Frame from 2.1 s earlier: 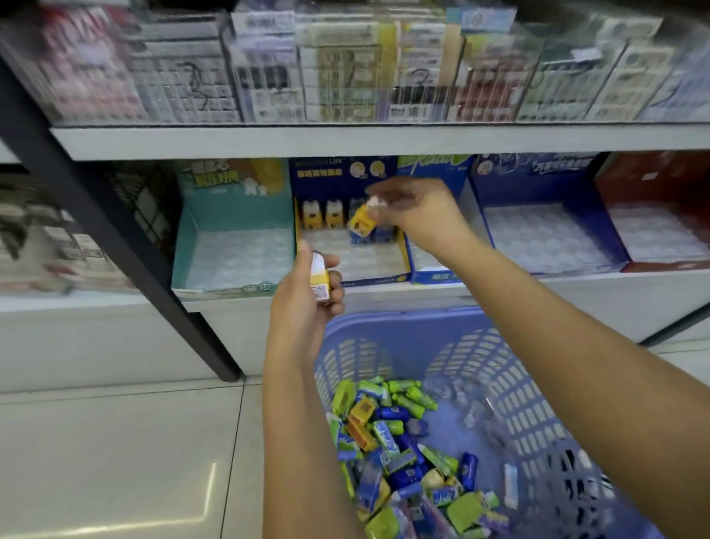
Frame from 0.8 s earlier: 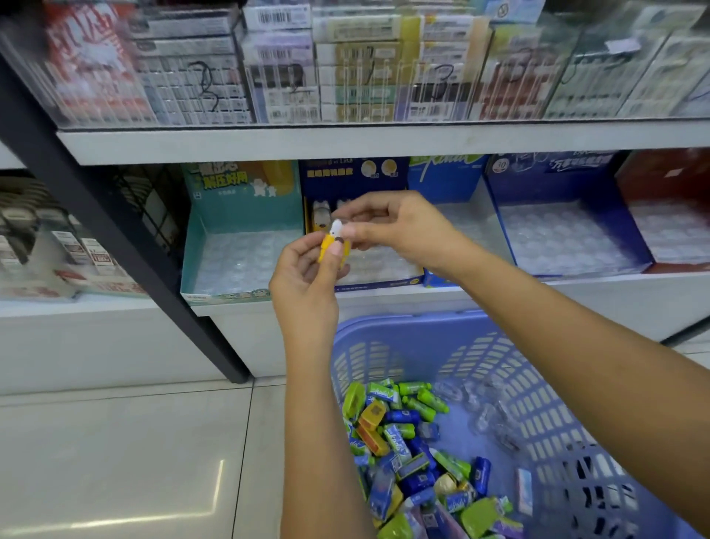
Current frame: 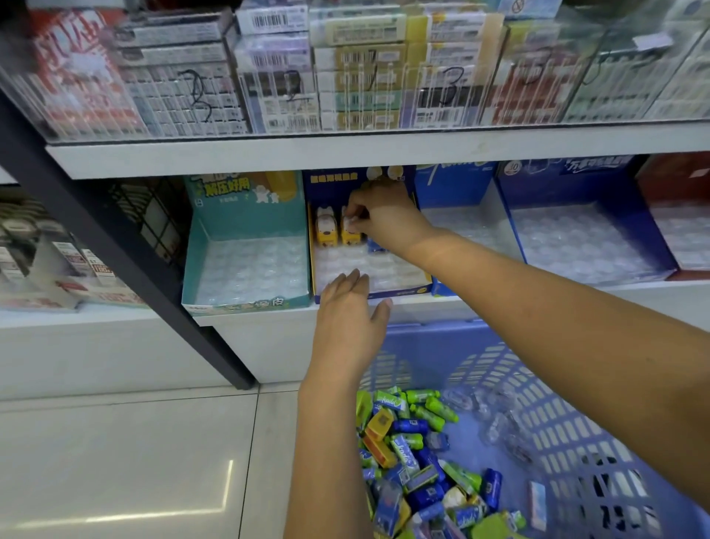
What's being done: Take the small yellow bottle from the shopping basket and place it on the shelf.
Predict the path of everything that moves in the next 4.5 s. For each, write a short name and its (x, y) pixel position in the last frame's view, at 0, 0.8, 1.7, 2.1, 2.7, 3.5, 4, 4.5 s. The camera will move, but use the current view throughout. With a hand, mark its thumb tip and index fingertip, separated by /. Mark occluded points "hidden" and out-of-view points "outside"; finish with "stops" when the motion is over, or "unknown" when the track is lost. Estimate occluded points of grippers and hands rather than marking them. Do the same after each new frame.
small blue bottle with gray top: hidden hidden (455, 342) (478, 269) (407, 241) (408, 244) hidden hidden
small blue bottle with gray top: hidden hidden (430, 343) (429, 280) (366, 293) (383, 279) (391, 242) (381, 245)
left hand: (384, 294)/(361, 266) (399, 521)/(386, 508) (444, 336)/(457, 336) (440, 273)/(454, 271) (352, 283)/(385, 278) (389, 284)/(376, 271) (395, 305)/(365, 269) (390, 315)/(366, 274)
right hand: (352, 219)/(349, 211) (412, 472)/(391, 451) (459, 334)/(437, 310) (464, 269)/(473, 248) (406, 238)/(408, 228) (418, 229)/(414, 221) (392, 233)/(387, 218) (376, 242)/(375, 231)

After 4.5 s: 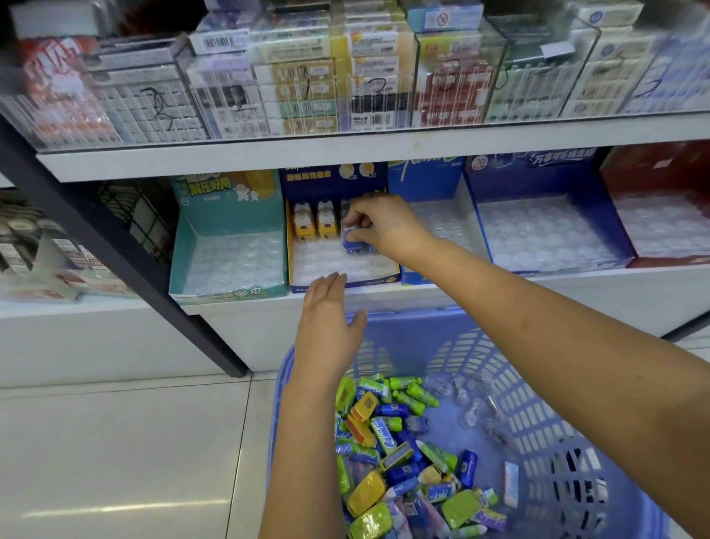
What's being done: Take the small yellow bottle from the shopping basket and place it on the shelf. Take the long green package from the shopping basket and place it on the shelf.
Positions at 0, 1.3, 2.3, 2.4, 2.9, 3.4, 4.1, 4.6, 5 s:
long green and blue Kada package: hidden hidden (455, 239) (448, 208) (404, 183) (402, 192) (404, 189) hidden hidden
long green and blue Kada package: hidden hidden (400, 276) (401, 272) (388, 272) (397, 261) (430, 191) (403, 198) (401, 196)
left hand: (360, 303)/(338, 265) (378, 443)/(376, 432) (404, 275)/(402, 269) (405, 265)/(403, 265) (393, 264)/(388, 261) (390, 265)/(390, 254) (442, 280)/(425, 245) (441, 288)/(425, 245) (420, 292)/(428, 276)
right hand: (348, 235)/(347, 225) (384, 388)/(379, 377) (452, 237)/(463, 216) (443, 207)/(457, 190) (409, 173)/(408, 166) (405, 185)/(411, 183) (433, 191)/(436, 175) (410, 198)/(408, 190) (417, 211)/(424, 203)

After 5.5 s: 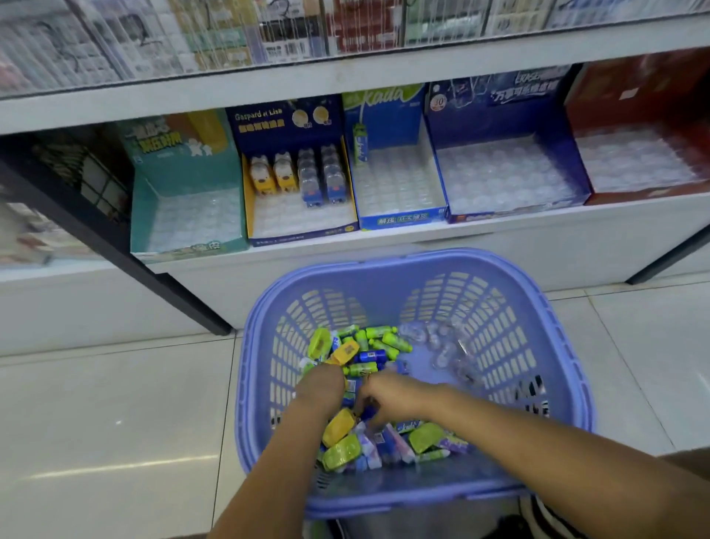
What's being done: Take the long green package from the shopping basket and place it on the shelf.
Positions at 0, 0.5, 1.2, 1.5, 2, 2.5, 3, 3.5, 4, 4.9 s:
long green and blue Kada package: hidden (383, 365) (406, 245) (389, 168) (369, 140) (361, 144) (363, 151) hidden hidden hidden
long green and blue Kada package: hidden hidden (358, 297) (347, 217) (323, 217) (340, 210) (346, 206) (364, 181) (367, 161) (364, 162)
left hand: (327, 388)/(331, 382) (330, 390)/(337, 379) (351, 285)/(346, 303) (347, 204)/(343, 210) (323, 196)/(328, 203) (337, 202)/(345, 202) (341, 200)/(339, 195) (356, 195)/(349, 179) (359, 223)/(360, 204) (351, 376)/(359, 361)
right hand: (369, 430)/(359, 412) (378, 359)/(379, 363) (403, 232)/(396, 242) (395, 143)/(399, 158) (381, 132)/(378, 119) (367, 137)/(359, 125) (368, 146)/(371, 140) (361, 165)/(359, 150) (365, 153)/(365, 144) (407, 398)/(424, 398)

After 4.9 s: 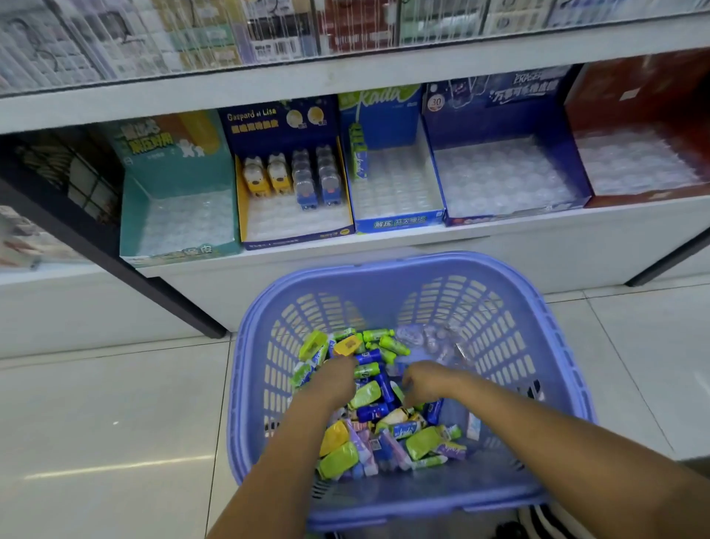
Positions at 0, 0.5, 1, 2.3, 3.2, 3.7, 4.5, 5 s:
long green and blue Kada package: hidden hidden (396, 276) (360, 169) hidden hidden hidden hidden
long green and blue Kada package: hidden hidden (352, 301) (345, 220) (363, 172) (363, 178) stops
left hand: (347, 380)/(355, 365) (304, 390)/(310, 375) (363, 284)/(374, 294) (342, 219)/(356, 211) (369, 234)/(365, 206) (362, 238)/(367, 215) (353, 376)/(351, 363) (360, 363)/(350, 351)
right hand: (404, 403)/(421, 402) (400, 382)/(412, 381) (398, 259)/(391, 272) (355, 165)/(369, 161) (366, 160)/(366, 153) (371, 187)/(366, 161) (401, 390)/(402, 385) (405, 350)/(406, 339)

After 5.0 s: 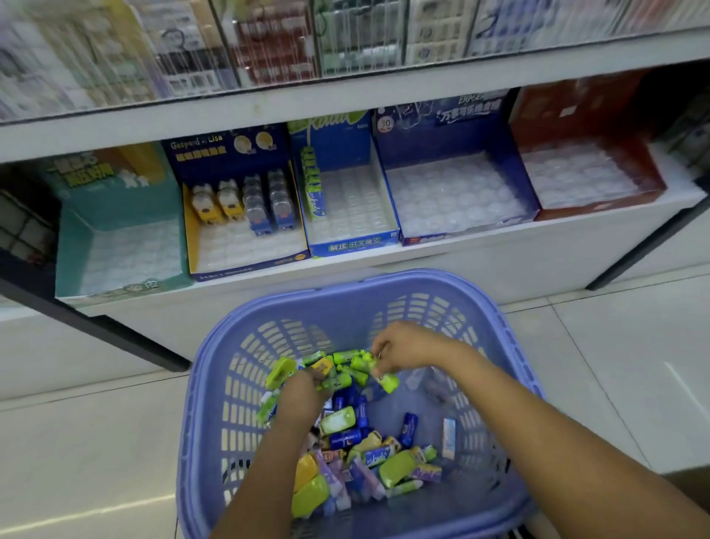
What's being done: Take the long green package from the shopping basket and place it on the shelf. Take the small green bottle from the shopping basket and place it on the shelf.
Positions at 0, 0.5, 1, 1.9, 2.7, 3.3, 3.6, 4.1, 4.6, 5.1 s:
small green soda bottle: (336, 382) (412, 252) (441, 143) (393, 159) stops
small green soda bottle: (383, 376) (444, 259) (457, 167) (448, 162) (435, 162) (408, 152) stops
left hand: (329, 388)/(319, 375) (410, 259)/(410, 244) (424, 126)/(427, 128) (394, 145)/(392, 137) (445, 136)/(443, 132) (413, 133)/(415, 134) (416, 138)/(419, 145) (416, 133)/(415, 140) (358, 322)/(355, 332) (341, 368)/(345, 361)
right hand: (372, 373)/(373, 361) (460, 255)/(429, 239) (469, 164)/(457, 139) (457, 153)/(453, 137) (437, 163)/(440, 143) (437, 189)/(433, 171) (438, 188)/(433, 170) (448, 175)/(441, 167) (369, 350)/(373, 341) (372, 371)/(371, 368)

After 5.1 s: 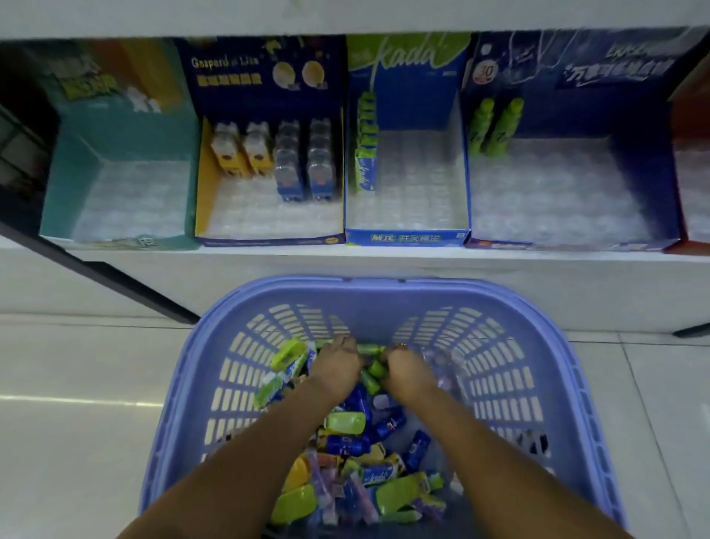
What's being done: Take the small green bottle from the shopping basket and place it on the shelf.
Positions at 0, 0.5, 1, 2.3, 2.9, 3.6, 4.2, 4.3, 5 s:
small green soda bottle: hidden (367, 369) (362, 329) (509, 137) (486, 148) (503, 154) stops
small green soda bottle: hidden (399, 407) (408, 364) (593, 165) (578, 170) (574, 156) (520, 144) (518, 146) (556, 146)
left hand: (355, 363)/(362, 355) (357, 371)/(357, 351) (355, 327)/(358, 308) (515, 102)/(501, 112) (495, 125)/(490, 112) (594, 114)/(589, 101) (515, 120)/(514, 106) (514, 122)/(514, 108) (487, 183)/(466, 209)
right hand: (389, 375)/(388, 370) (403, 414)/(410, 407) (401, 357)/(404, 365) (578, 168)/(610, 143) (567, 172)/(575, 147) (578, 151)/(561, 124) (535, 187)/(541, 151) (535, 187)/(541, 151) (472, 274)/(476, 271)

